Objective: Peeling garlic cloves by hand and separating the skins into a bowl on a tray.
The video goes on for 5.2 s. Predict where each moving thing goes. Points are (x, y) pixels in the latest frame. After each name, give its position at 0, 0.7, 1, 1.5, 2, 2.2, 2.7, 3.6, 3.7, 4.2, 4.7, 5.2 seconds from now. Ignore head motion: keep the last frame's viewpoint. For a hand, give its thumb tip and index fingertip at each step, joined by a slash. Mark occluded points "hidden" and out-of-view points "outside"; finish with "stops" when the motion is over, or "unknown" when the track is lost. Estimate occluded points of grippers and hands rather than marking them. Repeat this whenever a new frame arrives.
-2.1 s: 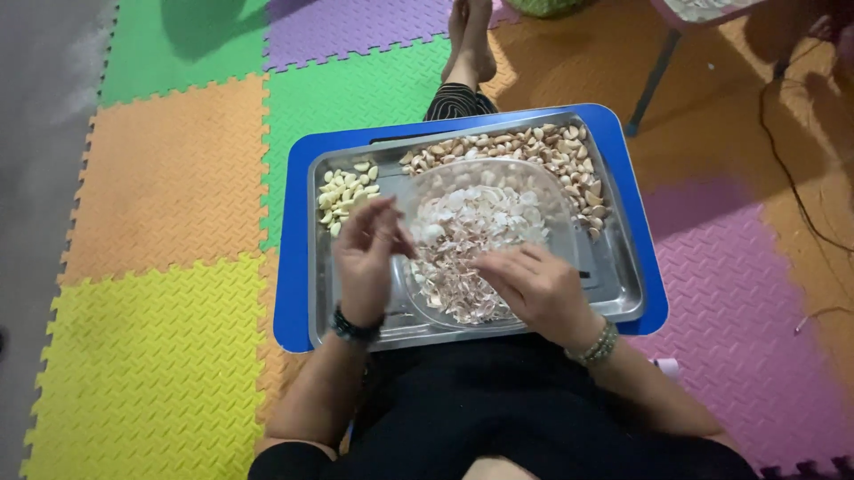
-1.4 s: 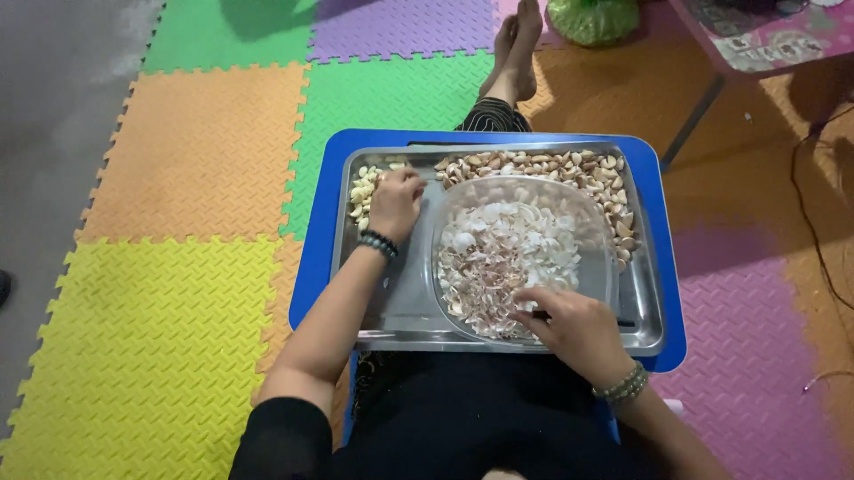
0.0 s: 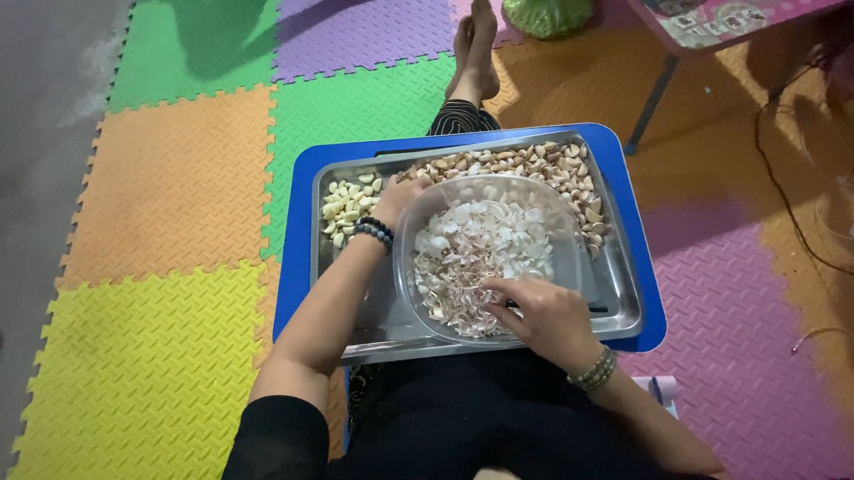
garlic clove: hidden hidden hidden (480, 244) (475, 260) (474, 261) (476, 264) (477, 258) (479, 261) (479, 267) (479, 269) (471, 258)
small black-handled knife: (550, 307) (548, 305) (549, 296) (522, 270) (516, 279) (515, 279) (515, 278) (523, 275) (518, 277) (516, 280) (519, 277) (523, 276)
left hand: (423, 203)/(433, 199) (411, 210)/(417, 202) (403, 167)/(404, 160) (477, 254)/(473, 232) (478, 269)/(473, 250) (481, 269)/(474, 251) (485, 272)/(475, 257) (481, 266)/(473, 251) (483, 269)/(476, 253) (483, 273)/(477, 259) (484, 277)/(477, 260) (474, 268)/(464, 243)
right hand: (492, 306)/(487, 283) (493, 303)/(488, 282) (500, 283)/(491, 266) (491, 256)/(487, 242) (487, 264)/(480, 256) (487, 265)/(480, 257) (485, 270)/(481, 261) (498, 261)/(493, 257) (490, 267)/(486, 253) (487, 269)/(482, 262) (488, 267)/(485, 263) (493, 264)/(494, 257)

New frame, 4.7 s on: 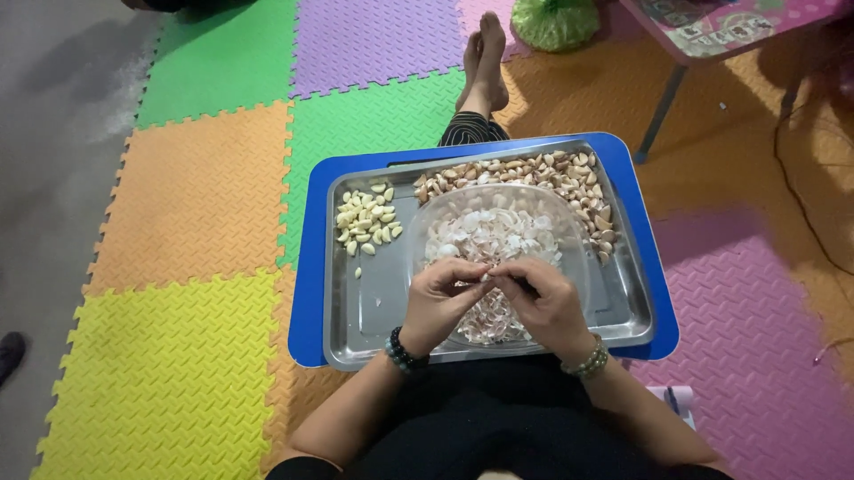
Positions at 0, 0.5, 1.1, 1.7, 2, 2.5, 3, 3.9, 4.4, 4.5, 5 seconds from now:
garlic clove: (486, 277) (478, 266) (481, 270) (481, 273) (465, 256) (483, 267) (490, 270) stops
small black-handled knife: (526, 285) (529, 284) (524, 290) (530, 282) (534, 282) (523, 283) (535, 289) stops
left hand: (491, 285)/(483, 268) (480, 276)/(470, 251) (483, 281)/(476, 264) (481, 283)/(476, 265) (468, 265)/(463, 245) (487, 279)/(480, 256) (490, 280)/(486, 259) stops

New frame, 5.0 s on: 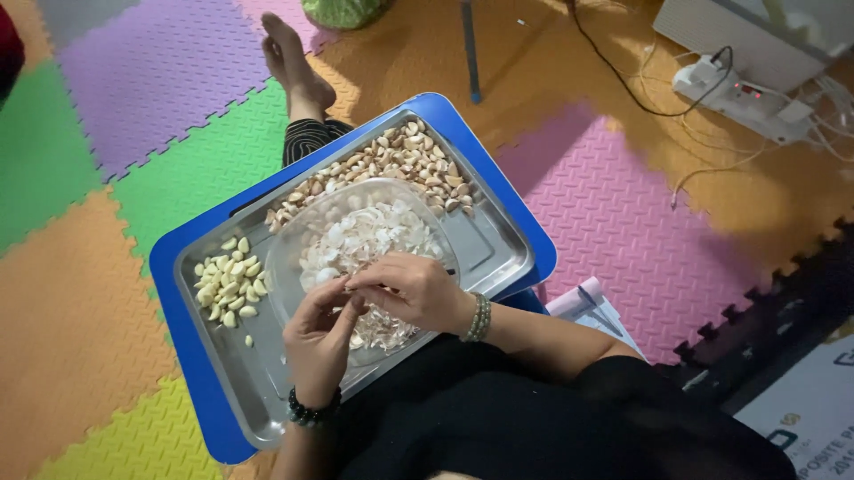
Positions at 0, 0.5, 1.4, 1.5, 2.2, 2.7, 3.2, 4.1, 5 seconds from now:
small black-handled knife: (398, 287) (394, 288) (387, 294) (385, 295) (394, 294) (394, 295) (382, 303) (378, 300) (385, 301)
right hand: (363, 294)/(353, 286) (362, 291)/(351, 284) (354, 292)/(341, 285) (354, 294)/(341, 287) (356, 291)/(341, 290) (356, 288)/(341, 286) (349, 298)/(335, 292) stops

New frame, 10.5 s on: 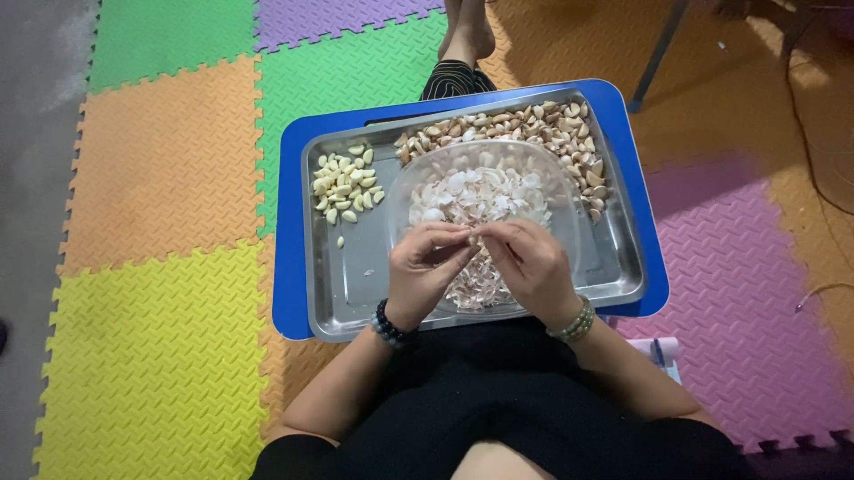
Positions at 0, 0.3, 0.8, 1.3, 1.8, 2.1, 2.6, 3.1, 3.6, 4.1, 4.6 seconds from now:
small black-handled knife: (514, 255) (527, 243) (513, 254) (516, 254) (516, 253) (524, 246) (516, 253) (517, 255) stops
right hand: (487, 231)/(477, 226) (503, 224)/(493, 218) (479, 241)/(475, 230) (485, 235)/(474, 229) (488, 236)/(476, 231) (499, 229)/(489, 222) (483, 242)/(482, 225) (491, 235)/(479, 231) (491, 250)/(486, 238) stops

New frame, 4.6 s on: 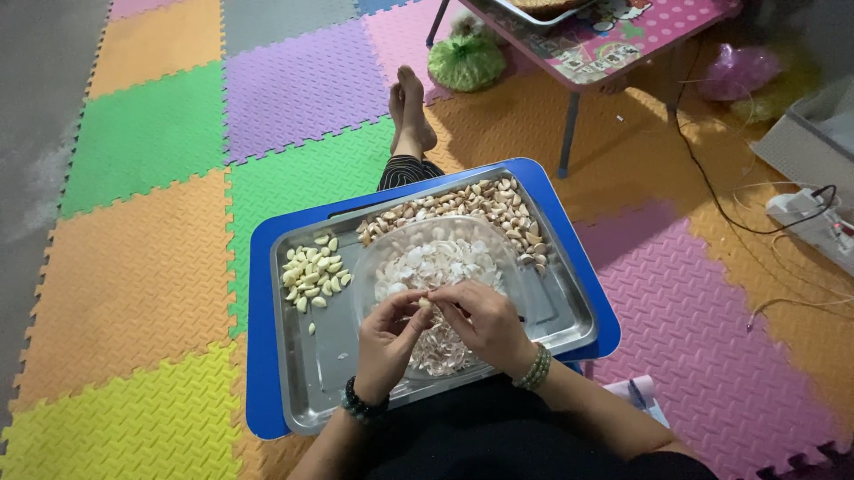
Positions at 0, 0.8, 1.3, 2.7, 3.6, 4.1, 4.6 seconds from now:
right hand: (441, 307)/(432, 296) (438, 310)/(431, 300) (440, 295)/(429, 285) (426, 301)/(421, 281) (432, 296)/(424, 286) (430, 293)/(420, 287) (435, 300)/(427, 291)

